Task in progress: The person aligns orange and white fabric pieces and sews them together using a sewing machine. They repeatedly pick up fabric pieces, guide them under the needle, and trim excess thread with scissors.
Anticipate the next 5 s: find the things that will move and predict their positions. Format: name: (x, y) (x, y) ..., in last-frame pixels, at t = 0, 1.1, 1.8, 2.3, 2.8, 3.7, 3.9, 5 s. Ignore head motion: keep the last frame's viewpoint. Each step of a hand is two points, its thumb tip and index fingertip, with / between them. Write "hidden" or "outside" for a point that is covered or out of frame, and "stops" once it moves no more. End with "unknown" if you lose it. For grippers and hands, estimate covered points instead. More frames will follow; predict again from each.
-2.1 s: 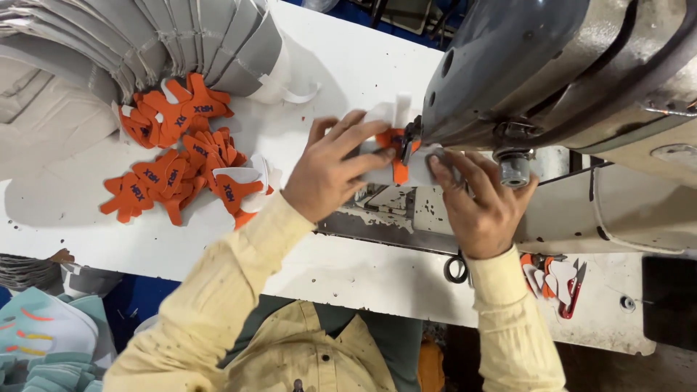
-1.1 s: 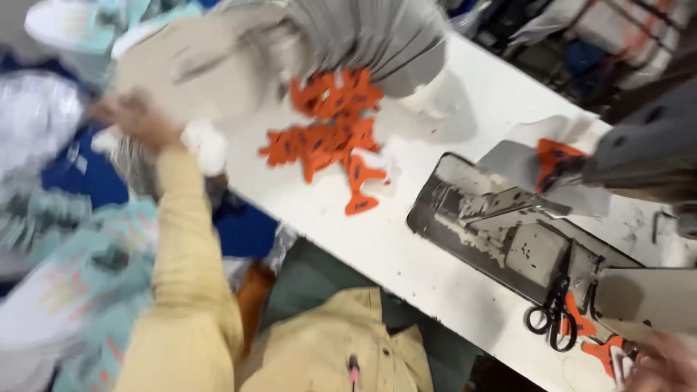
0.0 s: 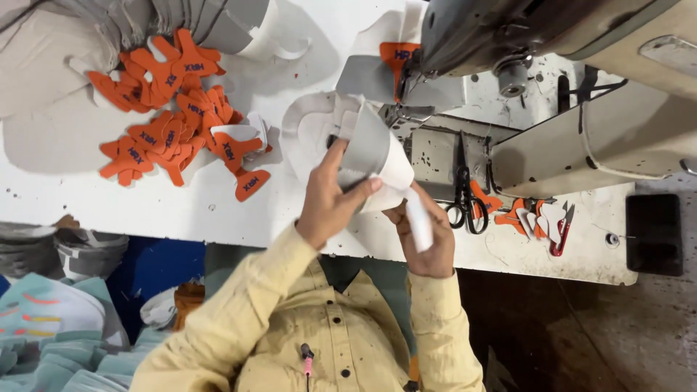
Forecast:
grey and white shoe upper: (354, 150) (346, 146) (348, 159) (342, 158) (349, 163) (345, 148) (345, 150) (343, 154)
orange HRX patch: hidden hidden hidden (221, 143) (297, 199) (358, 185) (362, 183) (363, 188)
left hand: (383, 182)/(365, 145) (362, 188)/(354, 189) (255, 158)/(221, 155) (226, 152)/(210, 154) (290, 205)/(278, 200) (357, 185)/(358, 171) (360, 184)/(356, 174) (353, 198)/(314, 165)
right hand: (416, 213)/(406, 174) (396, 192)/(391, 174) (388, 192)/(396, 183) (385, 189)/(390, 181) (385, 191)/(391, 186) (384, 187)/(391, 174) stops

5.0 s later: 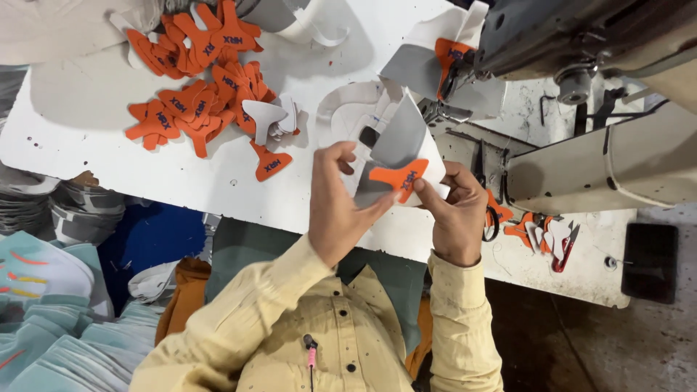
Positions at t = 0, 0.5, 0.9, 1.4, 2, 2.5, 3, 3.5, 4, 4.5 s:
grey and white shoe upper: (383, 142) (362, 141) (397, 228) (428, 188) (439, 113) (447, 104) (443, 97) (441, 99) (441, 97) (444, 88)
orange HRX patch: (401, 177) (380, 183) (392, 258) (414, 198) (428, 121) (433, 109) (427, 97) (427, 91) (429, 81) (429, 69)
left hand: (392, 186)/(358, 149) (375, 188)/(367, 175) (388, 268)/(393, 223) (406, 204)/(410, 152) (424, 120)/(425, 70) (423, 109)/(432, 55) (423, 82)/(439, 37) (433, 78)/(491, 22) (430, 67)/(484, 41) (431, 60)/(489, 36)
right hand: (418, 180)/(423, 169) (395, 192)/(404, 181) (423, 262)/(421, 229) (465, 228)/(433, 180) (476, 153)/(440, 91) (482, 143)/(464, 102) (477, 147)/(457, 107) (458, 145)/(455, 92) (451, 138)/(453, 85) (446, 126)/(453, 77)

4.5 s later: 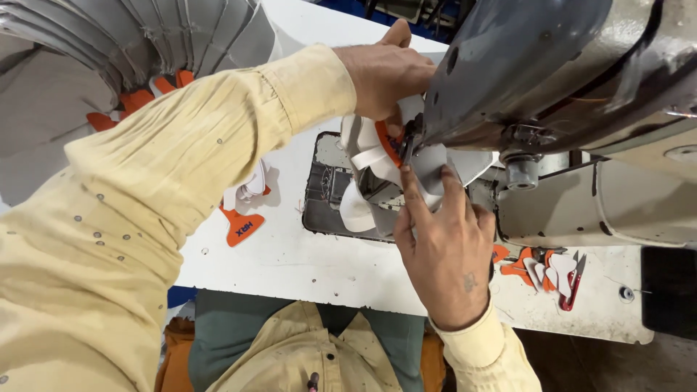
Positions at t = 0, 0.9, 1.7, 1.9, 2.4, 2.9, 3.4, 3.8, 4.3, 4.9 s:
grey shoe upper with orange patch: (431, 60) (431, 60) (431, 60) (431, 60) (431, 60) (431, 60) (431, 60) (431, 60) (315, 136) outside
grey and white shoe upper: (408, 161) (381, 157) (381, 158) (385, 171) (386, 175) (387, 168) (380, 160) (390, 172) stops
orange HRX patch: (390, 144) (380, 134) (381, 138) (382, 170) (386, 177) (386, 167) (378, 152) (388, 157) stops
black scissors: (455, 256) (455, 256) (455, 256) (455, 256) (455, 256) (455, 256) (455, 256) (468, 238) (356, 287) (347, 250)
left hand: (392, 134)/(448, 108) (370, 142)/(374, 100) (372, 147)/(375, 105) (378, 185)/(358, 154) (388, 188)/(369, 170) (390, 178)/(377, 160) (384, 165)/(366, 157) (338, 225)/(314, 209) (301, 171)/(289, 160) (311, 157)/(264, 95)
right hand: (408, 211)/(409, 164) (439, 192)/(415, 159) (440, 182)/(443, 151) (449, 153)/(448, 147) (430, 130)/(422, 112) (428, 117)/(419, 104) (498, 174)/(493, 155) (467, 264)/(487, 245) (355, 329)/(350, 305) (340, 268)/(352, 248)

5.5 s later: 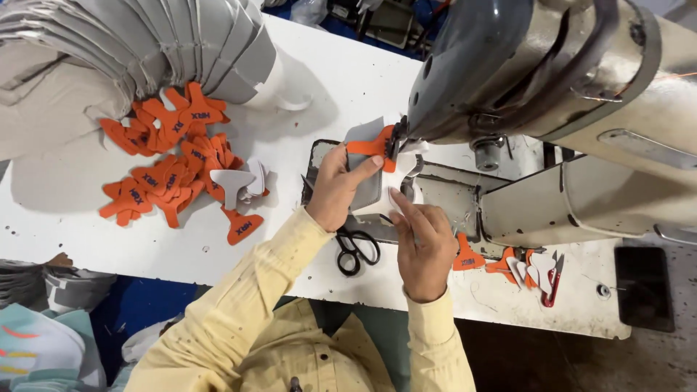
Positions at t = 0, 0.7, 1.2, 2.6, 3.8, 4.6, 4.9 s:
grey and white shoe upper: (376, 169) (378, 181) (381, 181) (395, 162) (391, 150) stops
orange HRX patch: (376, 148) (372, 148) (374, 169) (385, 155) (401, 141) stops
grey and white shoe upper: hidden hidden hidden hidden (26, 132) outside (327, 241)
left hand: (379, 159)/(386, 149) (334, 168)/(338, 162) (359, 196)/(357, 173) (370, 193)/(380, 162) (17, 157)/outside outside (254, 222)/(237, 201)
right hand: (392, 213)/(395, 191) (417, 205)/(412, 178) (404, 209)/(403, 179) (437, 167)/(427, 163) (439, 283)/(432, 276) (379, 286)/(379, 272) (395, 294)/(396, 264)

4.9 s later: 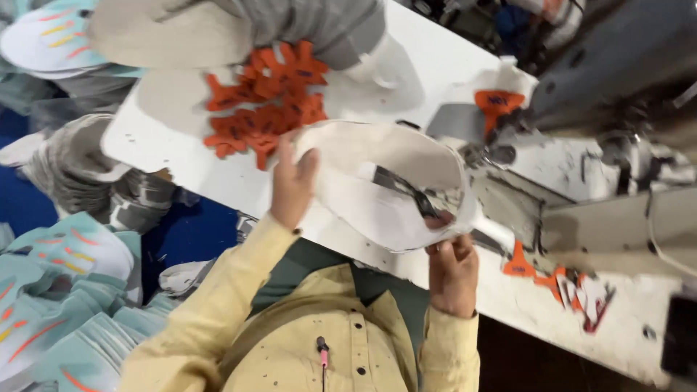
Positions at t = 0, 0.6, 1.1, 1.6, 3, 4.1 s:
grey and white shoe upper: (383, 183) (421, 162) (418, 159) (410, 167) (401, 170) (421, 157)
orange HRX patch: hidden hidden hidden hidden (292, 110) (421, 187)
left hand: (316, 154)/(303, 133) (444, 198)/(433, 159) (445, 199)/(436, 192) (429, 206)/(423, 200) (296, 134)/(285, 130) (418, 193)/(414, 174)
right hand: (444, 242)/(445, 217) (469, 211)/(458, 200) (455, 220)/(457, 194) (456, 214)/(443, 211) (443, 206)/(442, 200) (454, 197)/(450, 192)

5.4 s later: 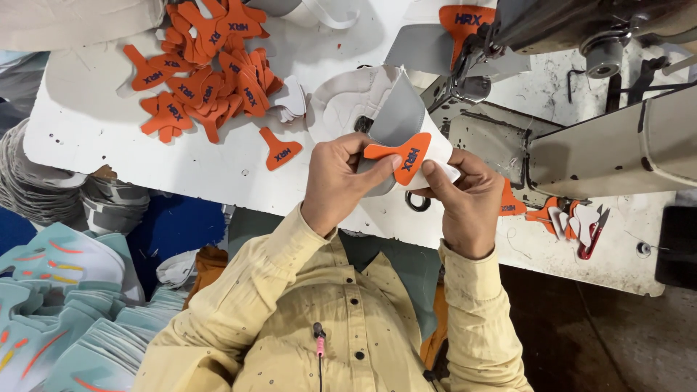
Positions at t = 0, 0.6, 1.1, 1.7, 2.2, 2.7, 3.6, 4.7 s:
grey and white shoe upper: (387, 125) (387, 125) (375, 126) (343, 152) (407, 211) (450, 126) (459, 77) (461, 83)
orange HRX patch: (403, 157) (404, 157) (397, 162) (366, 195) (391, 244) (437, 133) (446, 91) (446, 74)
left hand: (397, 160)/(390, 161) (397, 161)/(389, 161) (391, 163)/(375, 161) (361, 202)/(345, 184) (388, 252)/(391, 194) (433, 136)/(434, 81) (432, 92)/(434, 35) (437, 61)/(462, 8)
right hand: (427, 164)/(427, 155) (427, 164)/(428, 156) (413, 169)/(419, 160) (413, 203)/(427, 180) (448, 255)/(397, 230) (475, 172)/(452, 124) (495, 126)/(467, 80) (487, 132)/(477, 89)

